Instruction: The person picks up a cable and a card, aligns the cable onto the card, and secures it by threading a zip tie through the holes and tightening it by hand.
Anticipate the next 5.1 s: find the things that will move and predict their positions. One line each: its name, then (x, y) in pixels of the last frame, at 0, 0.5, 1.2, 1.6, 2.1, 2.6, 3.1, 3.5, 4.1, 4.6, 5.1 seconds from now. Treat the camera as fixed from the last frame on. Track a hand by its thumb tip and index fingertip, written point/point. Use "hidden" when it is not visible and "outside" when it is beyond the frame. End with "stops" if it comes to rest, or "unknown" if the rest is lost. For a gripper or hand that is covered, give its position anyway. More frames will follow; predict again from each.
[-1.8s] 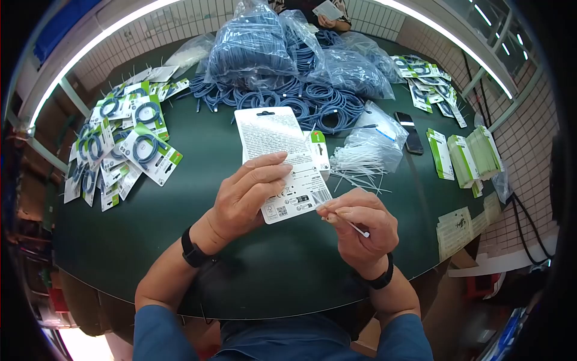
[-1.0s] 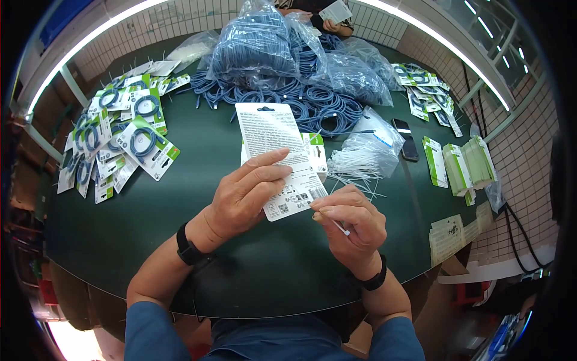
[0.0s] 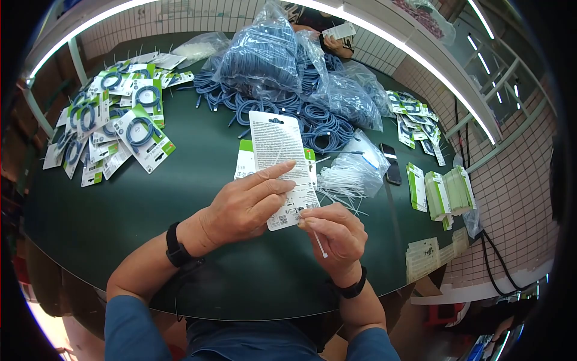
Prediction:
green and white card with coiled blue cable: (283, 170) (281, 169) (288, 232) (292, 224) (281, 222) (280, 227) (290, 220) (289, 218) (287, 208) (290, 212) (295, 220)
white zip tie: (316, 237) (322, 236) (338, 228) (345, 198) (300, 215) (288, 220) (298, 212) (296, 211) (286, 224) (293, 218) (296, 241)
left hand: (275, 200)/(278, 200) (276, 202)/(279, 201) (294, 238)/(301, 240) (287, 190)/(297, 184) (277, 178)/(287, 175) (280, 188)/(288, 187) (298, 208)/(301, 194) (291, 202)/(295, 187) (285, 191)/(288, 176) (287, 196)/(292, 182) (292, 205)/(295, 191)
right hand: (300, 220)/(312, 220) (299, 216)/(311, 215) (312, 241)/(318, 234) (347, 201)/(355, 195) (297, 220)/(300, 211) (294, 224)/(289, 218) (302, 212)/(308, 211) (300, 215)/(309, 215) (281, 245)/(289, 242) (287, 241)/(293, 232) (288, 235)/(297, 233)

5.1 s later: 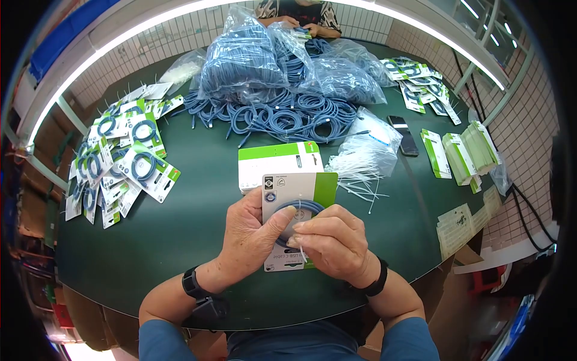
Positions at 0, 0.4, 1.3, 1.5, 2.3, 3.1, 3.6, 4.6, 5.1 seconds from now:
green and white card with coiled blue cable: (297, 224) (294, 222) (302, 232) (302, 231) (299, 228) (301, 229) (300, 227) (298, 227) (310, 240)
white zip tie: (301, 245) (299, 244) (324, 202) (317, 204) (307, 222) (307, 224) (312, 226) (308, 218) (318, 231)
left hand: (290, 209)/(292, 193) (288, 208)/(292, 192) (298, 217)/(300, 196) (297, 216)/(299, 196) (295, 216)/(296, 193) (295, 217)/(297, 194) (300, 224)/(298, 200) (298, 221)/(297, 196) (308, 237)/(307, 204)
right hand: (293, 240)/(298, 238) (290, 245)/(297, 244) (314, 214)/(325, 209) (318, 202)/(322, 195) (316, 225)/(308, 223) (314, 224)/(310, 224) (312, 213)/(310, 213) (337, 189)/(337, 182) (320, 207)/(316, 210)

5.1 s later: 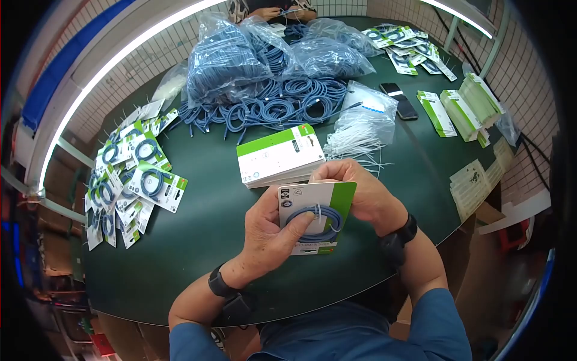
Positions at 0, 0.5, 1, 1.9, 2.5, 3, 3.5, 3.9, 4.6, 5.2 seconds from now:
green and white card with coiled blue cable: (313, 220) (313, 222) (310, 226) (302, 196) (310, 183) (306, 189) (309, 184) (309, 181) (200, 154) (148, 154)
white zip tie: (319, 210) (315, 205) (308, 188) (296, 175) (310, 159) (302, 167) (307, 159) (312, 156) (166, 139) hidden
left hand: (310, 218)/(304, 185) (310, 214)/(304, 194) (306, 211)/(296, 196) (296, 193)/(283, 159) (291, 178)/(280, 163) (313, 214)/(319, 201) (307, 207)/(317, 195) (299, 208)/(300, 193) (195, 190)/(204, 183) (184, 174)/(189, 168)
right hand: (317, 186)/(315, 190) (312, 177)/(313, 177) (311, 172)/(312, 174) (308, 177)/(303, 165) (318, 164)/(319, 155) (314, 170)/(316, 161) (315, 164)/(318, 153) (325, 162)/(324, 151) (331, 152)/(318, 143) (320, 159)/(312, 155)

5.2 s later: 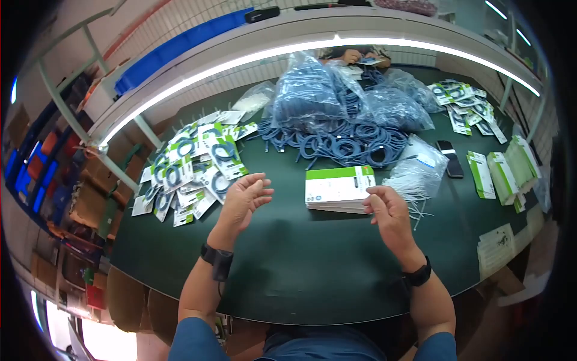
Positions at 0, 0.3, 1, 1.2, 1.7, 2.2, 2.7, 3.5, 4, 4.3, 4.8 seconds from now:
coiled blue cable: hidden hidden (329, 151) (321, 144) (350, 198) (348, 206) (354, 208) (323, 195) (342, 219) (341, 225) (342, 232)
left hand: (260, 180)/(264, 176) (300, 154)/(300, 148) (338, 156)/(338, 147) (332, 138)/(329, 133) (346, 222)/(346, 217) (341, 229)/(343, 226) (352, 240)/(353, 223) (315, 186)/(315, 199) (340, 198)/(332, 215) (348, 214)/(345, 211) (347, 225)/(346, 216)
right hand: (374, 195)/(368, 191) (370, 198)/(365, 194) (366, 205)/(363, 203) (364, 207)/(361, 205) (376, 206)/(359, 208) (373, 205)/(352, 209) (358, 220)/(351, 213) (352, 222)/(349, 207) (366, 204)/(347, 208) (355, 217)/(347, 234) (347, 236)/(349, 249)

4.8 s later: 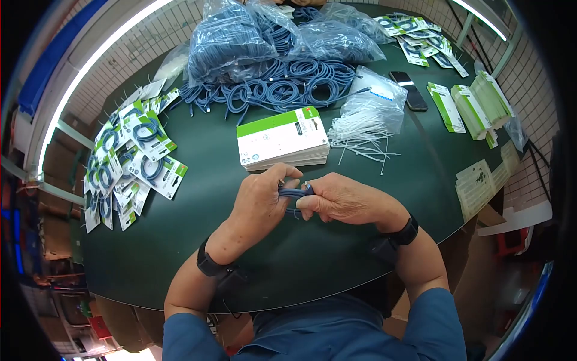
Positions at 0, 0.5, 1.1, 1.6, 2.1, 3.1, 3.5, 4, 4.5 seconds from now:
coiled blue cable: (292, 198) (303, 163) (297, 172) (296, 168) (290, 169) (302, 166) (325, 124) (333, 118) (344, 111)
left hand: (296, 187)/(293, 176) (304, 191)/(297, 141) (324, 201)/(325, 163) (313, 199)/(323, 187) (308, 207)/(321, 202) (293, 204)/(308, 199) (286, 160)/(281, 120) (280, 168)/(277, 116) (265, 163)/(268, 155)
right hand: (298, 203)/(306, 217) (317, 154)/(311, 180) (312, 161)/(306, 144) (313, 167)/(303, 145) (307, 202)/(297, 175) (318, 203)/(316, 193) (329, 160)/(327, 149) (332, 150)/(333, 139) (338, 145)/(343, 135)

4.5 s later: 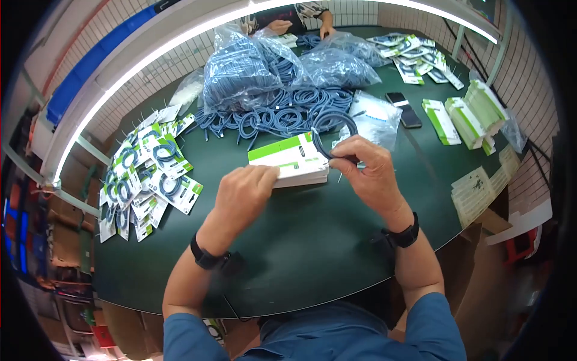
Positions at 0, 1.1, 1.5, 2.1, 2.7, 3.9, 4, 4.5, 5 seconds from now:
coiled blue cable: (334, 134) (287, 185) (287, 189) (289, 180) (280, 190) (281, 188) (279, 186) (266, 179) (265, 179)
green and white packaging card: (288, 158) (271, 217) (285, 199) (295, 187) (280, 198) (283, 190) (284, 188) (275, 182) (276, 184)
left hand: (272, 181)/(274, 173) (272, 218)/(285, 219) (281, 217)/(289, 208) (293, 196)/(295, 183) (277, 191)/(277, 184) (277, 190)/(275, 181) (273, 186)/(270, 177) (261, 181)/(258, 176) (261, 181)/(258, 176)
right hand: (331, 163)/(335, 154) (291, 208)/(292, 203) (299, 217)/(299, 210) (297, 210)/(299, 203) (293, 220)/(285, 207) (288, 218)/(285, 206) (288, 216)/(285, 204) (363, 164)/(366, 161) (358, 164)/(360, 163)

